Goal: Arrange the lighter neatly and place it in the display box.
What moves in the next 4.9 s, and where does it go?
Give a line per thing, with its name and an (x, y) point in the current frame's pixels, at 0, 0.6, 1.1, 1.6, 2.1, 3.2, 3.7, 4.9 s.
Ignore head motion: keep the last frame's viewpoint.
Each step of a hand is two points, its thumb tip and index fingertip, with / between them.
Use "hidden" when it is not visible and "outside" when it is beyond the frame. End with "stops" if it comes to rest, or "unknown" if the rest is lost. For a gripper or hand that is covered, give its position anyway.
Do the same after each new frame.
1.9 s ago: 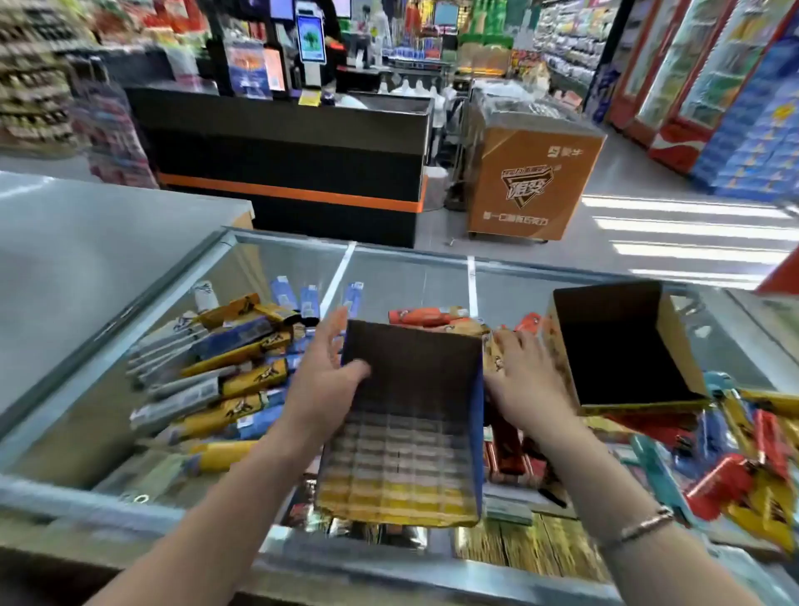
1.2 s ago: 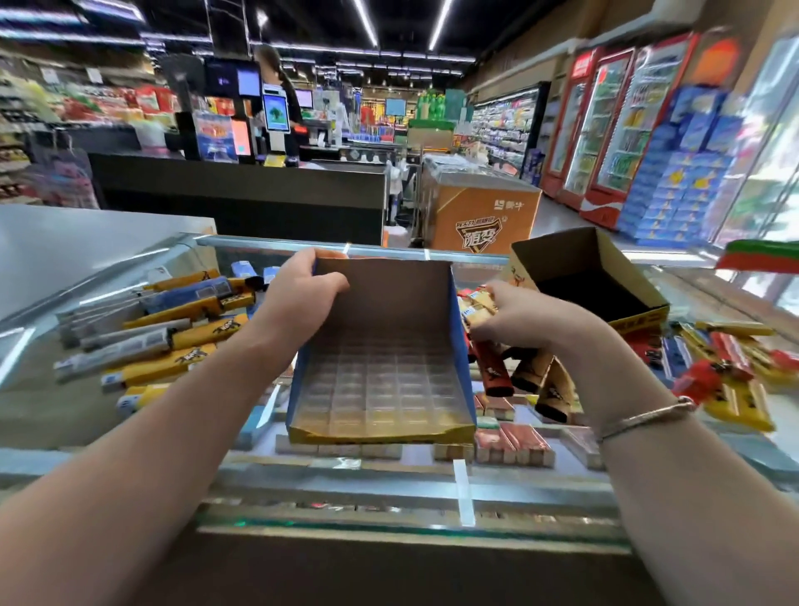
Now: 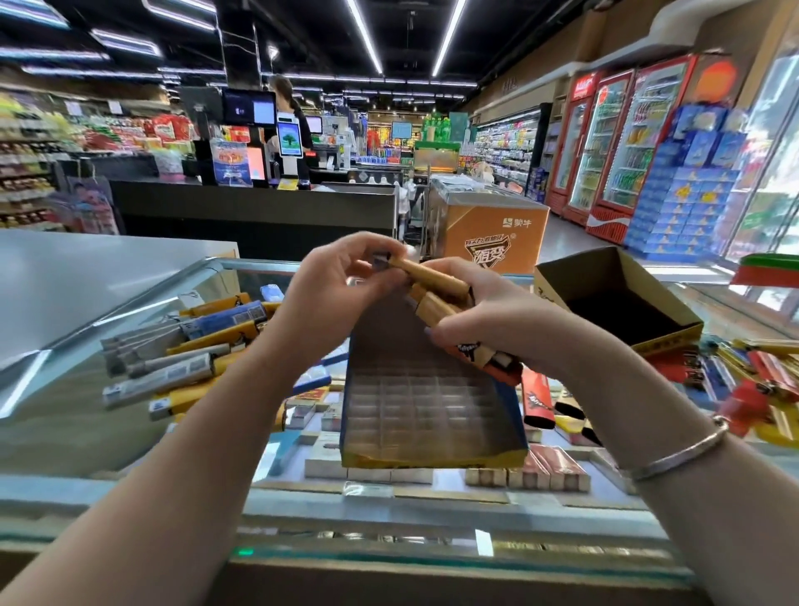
tan lighter: (427, 276) (390, 301) (391, 317) (402, 344) (397, 366) (378, 260) (388, 281) (377, 318)
red lighter: (487, 359) (476, 368) (472, 356) (467, 380) (464, 373) (483, 361) hidden (473, 371)
tan lighter: (439, 314) (449, 307) (463, 293) (440, 320) (442, 314) (467, 297) (437, 329) (449, 310)
left hand: (404, 272)/(413, 247) (401, 285)/(409, 258) (405, 295)/(420, 270) (395, 326)/(421, 289) (411, 323)/(409, 297) (396, 270)/(399, 259) (391, 295)/(395, 253) (378, 293)/(390, 275)
right hand: (422, 340)/(408, 280) (424, 326)/(423, 282) (423, 311)/(431, 265) (406, 342)/(408, 300) (412, 335)/(412, 291) (435, 315)/(439, 274) (415, 354)/(407, 310) (415, 332)/(417, 286)

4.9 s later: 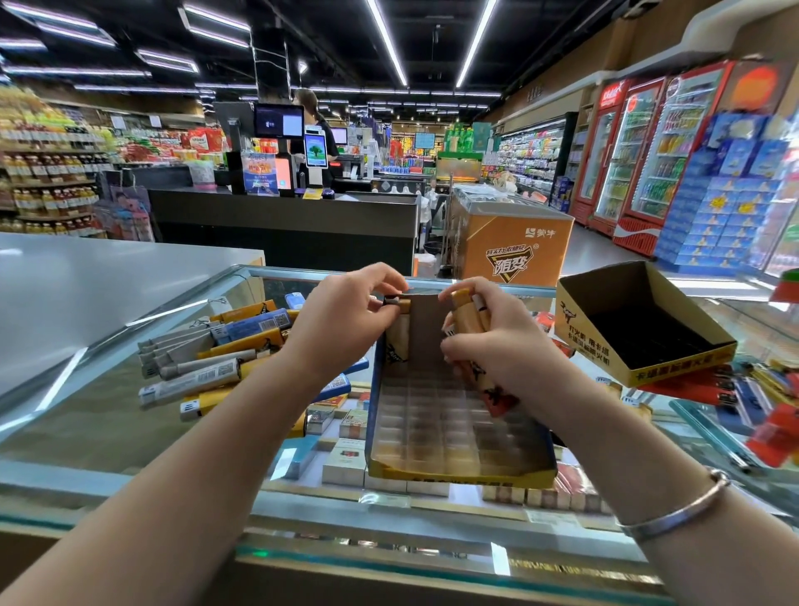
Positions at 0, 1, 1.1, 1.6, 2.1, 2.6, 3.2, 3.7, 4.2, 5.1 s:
red lighter: (491, 385) (428, 306) (428, 308) (420, 328) (421, 329) (422, 327) (416, 327) (431, 330) stops
tan lighter: (468, 322) (507, 306) (506, 309) (503, 311) (498, 314) (495, 315) (487, 324) (477, 345) (442, 324) (406, 335)
tan lighter: hidden (524, 324) (523, 325) (522, 324) (518, 323) (517, 323) (505, 328) (502, 355) (501, 338) (501, 342)
left hand: (398, 304)/(410, 287) (432, 307)/(449, 255) (427, 305)/(449, 275) (424, 310)/(429, 297) (422, 296)/(430, 290) (426, 288)/(434, 287) (412, 306)/(431, 292) (458, 305)/(463, 296) (420, 289)/(431, 279) (416, 311)/(434, 300)
right hand: (433, 343)/(436, 298) (467, 286)/(490, 257) (465, 291)/(486, 262) (462, 296)/(484, 266) (459, 293)/(475, 266) (454, 298)/(471, 269) (443, 308)/(459, 277) (441, 310)/(439, 304) (481, 267)/(470, 282) (463, 278)/(459, 288)

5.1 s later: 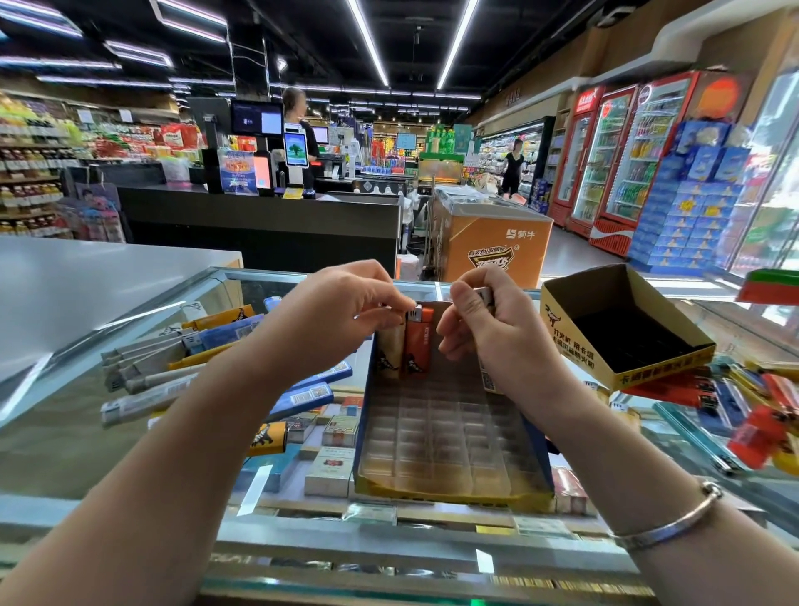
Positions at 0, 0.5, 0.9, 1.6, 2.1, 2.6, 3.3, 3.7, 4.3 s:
blue and yellow display box with slotted tray: (451, 407) (451, 407) (451, 407) (451, 407) (450, 405) (446, 407) (451, 402) (453, 396) (439, 396)
tan lighter: (489, 350) (481, 348) (441, 340) (406, 346) (406, 336) (390, 352) (385, 345) stops
tan lighter: hidden hidden hidden hidden hidden hidden (621, 441) (621, 441) (628, 425)
red lighter: hidden hidden hidden hidden hidden hidden (554, 419) (554, 419) (570, 423)
left hand: (401, 317)/(420, 306) (405, 315)/(413, 309) (426, 297)/(427, 277) (423, 310)/(424, 295) (392, 301)/(422, 288) (390, 314)/(427, 300) (417, 347)/(409, 282) (410, 339)/(402, 284) (408, 338)/(402, 285)
right hand: (450, 284)/(446, 294) (468, 266)/(458, 287) (422, 333)/(439, 286) (439, 321)/(440, 278) (479, 316)/(457, 296) (476, 313)/(460, 295) (544, 310)/(555, 326) (524, 389)/(569, 360) (522, 414)/(545, 363)

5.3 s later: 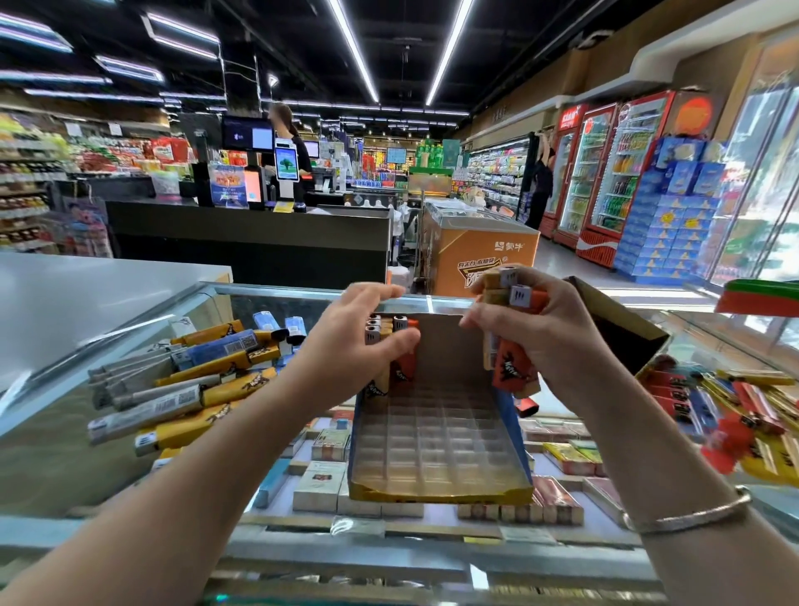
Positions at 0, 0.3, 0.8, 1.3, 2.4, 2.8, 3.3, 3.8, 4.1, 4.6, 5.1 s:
tan lighter: (494, 312) (467, 324) (425, 341) (389, 356) (368, 370) (368, 363) (366, 383) (366, 383) hidden hidden hidden
tan lighter: (514, 319) (496, 331) (467, 350) (441, 368) (457, 373) (440, 358) (409, 349) (376, 361) (363, 373) stops
red lighter: (514, 346) (449, 338) (427, 344) (451, 341) (465, 345) (479, 339) (481, 355) (483, 361) stops
left hand: (417, 330)/(408, 288) (440, 310)/(436, 284) (415, 324)/(411, 314) (387, 313)/(396, 308) (392, 345)/(388, 334) (412, 318)/(400, 320) (429, 348)/(437, 297) (392, 341)/(416, 314) (389, 351)/(412, 327) (392, 353)/(397, 329) (389, 372)/(406, 338)
right hand: (463, 314)/(469, 293) (410, 339)/(413, 327) (387, 358)/(386, 319) (408, 339)/(405, 311) (440, 340)/(425, 328) (438, 343)/(433, 308) (431, 318)/(434, 290) (438, 318)/(436, 303) (438, 320)/(435, 305) (437, 321)/(434, 307) (437, 320)/(440, 311)

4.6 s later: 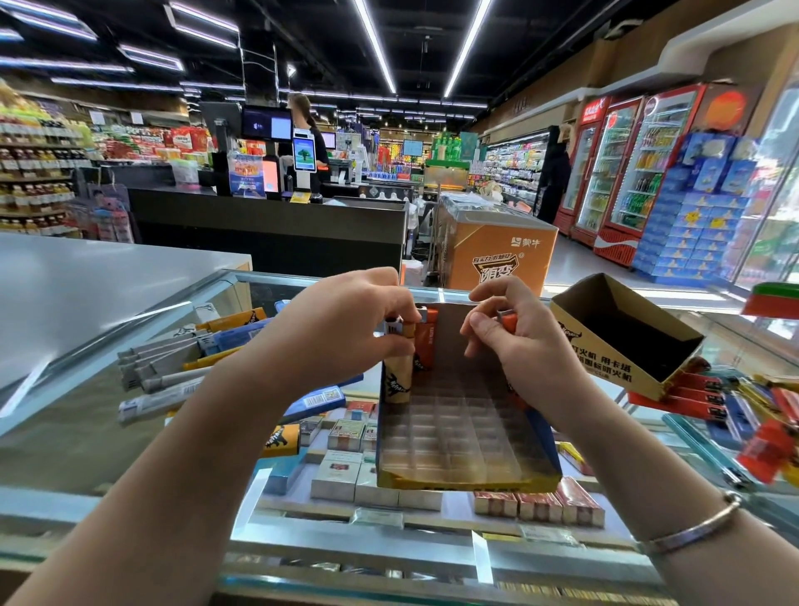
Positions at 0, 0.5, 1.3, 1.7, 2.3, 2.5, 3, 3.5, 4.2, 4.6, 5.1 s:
blue and yellow display box with slotted tray: (463, 400) (463, 400) (463, 400) (464, 398) (465, 401) (447, 399) stops
tan lighter: (398, 362) (399, 365) (407, 378) stops
red lighter: (512, 359) (514, 359) (488, 363) (430, 318) (427, 345) (426, 346) (409, 345) stops
left hand: (421, 345)/(426, 321) (417, 364)/(435, 330) (471, 348)/(473, 328) (422, 292)/(441, 273) (436, 308)/(445, 312) (436, 324)/(441, 316) (404, 323)/(426, 307) (400, 317)/(419, 303) (399, 314)/(418, 303) (397, 315)/(418, 303) (421, 319)/(436, 303)
right hand: (467, 314)/(465, 299) (466, 312)/(471, 303) (452, 378)/(450, 288) (489, 328)/(492, 287) (487, 336)/(486, 311) (506, 309)/(502, 297) (514, 392)/(519, 369) (506, 344)/(505, 340) (511, 331)/(506, 330) (492, 347)/(484, 331) (547, 327)/(540, 275)

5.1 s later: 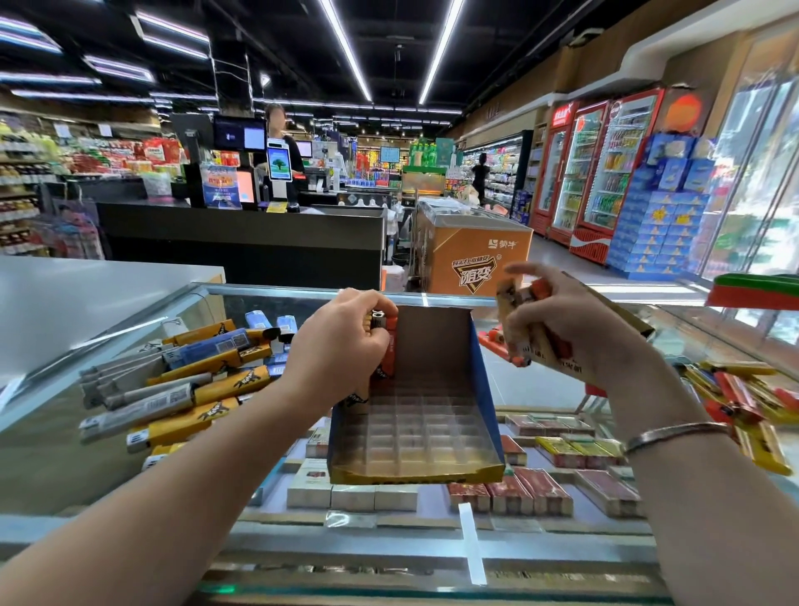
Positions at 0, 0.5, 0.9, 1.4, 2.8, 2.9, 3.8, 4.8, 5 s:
tan lighter: (512, 320) (459, 311) (429, 304) (391, 301) (384, 371) (385, 372) (382, 379) hidden hidden
tan lighter: (539, 331) (501, 320) (469, 326) (477, 326) (469, 338) (470, 333) (416, 332) (384, 382) (386, 391)
red lighter: (549, 315) (516, 306) (494, 316) (502, 311) (489, 326) (491, 323) (484, 315) (478, 333) (477, 333)
left hand: (383, 323)/(398, 307) (437, 351)/(440, 294) (417, 309)/(413, 286) (370, 282)/(388, 261) (415, 332)/(403, 341) (417, 323)/(411, 326) (433, 338)/(433, 282) (403, 369)/(407, 351) (408, 376)/(407, 356)
right hand: (504, 326)/(496, 276) (461, 285)/(471, 276) (446, 283)/(463, 272) (450, 288)/(464, 271) (444, 280)/(456, 293) (452, 268)/(456, 289) (457, 254)/(453, 283) (441, 274)/(443, 302) (440, 273)/(443, 303)

